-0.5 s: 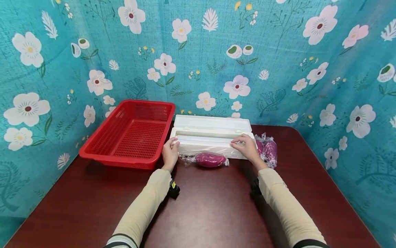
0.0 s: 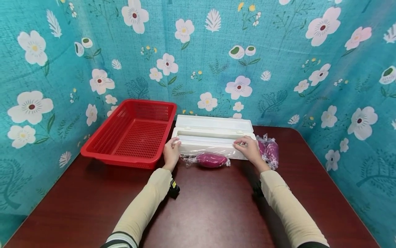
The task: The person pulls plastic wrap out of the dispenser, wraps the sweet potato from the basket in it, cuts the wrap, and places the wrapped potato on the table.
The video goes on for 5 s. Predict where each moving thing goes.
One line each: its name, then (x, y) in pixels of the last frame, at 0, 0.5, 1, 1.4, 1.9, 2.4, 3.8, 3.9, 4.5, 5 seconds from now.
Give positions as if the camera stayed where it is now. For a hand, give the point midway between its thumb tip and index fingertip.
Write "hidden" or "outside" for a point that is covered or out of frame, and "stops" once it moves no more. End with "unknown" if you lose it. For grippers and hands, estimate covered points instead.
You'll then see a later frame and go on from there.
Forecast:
clear plastic wrap sheet: (207, 151) (208, 151) (210, 151) (211, 151) (210, 150) (210, 153) (212, 160) (212, 161) (214, 166) (215, 167)
left hand: (182, 140) (183, 140) (183, 140) (183, 138) (187, 140) (192, 140) (206, 163) (206, 164) (208, 168) (210, 167)
right hand: (238, 144) (240, 144) (254, 145) (255, 144) (243, 144) (232, 157) (226, 165) (226, 166) (228, 170) (229, 171)

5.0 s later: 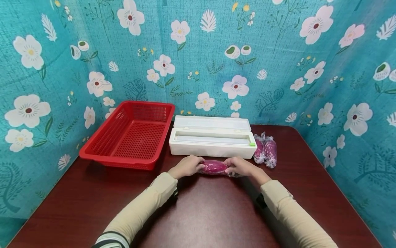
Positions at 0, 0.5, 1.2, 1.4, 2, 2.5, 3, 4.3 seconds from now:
left hand: (209, 167) (206, 173) (204, 174) (206, 176) (203, 173) (201, 171) (209, 173) (211, 167)

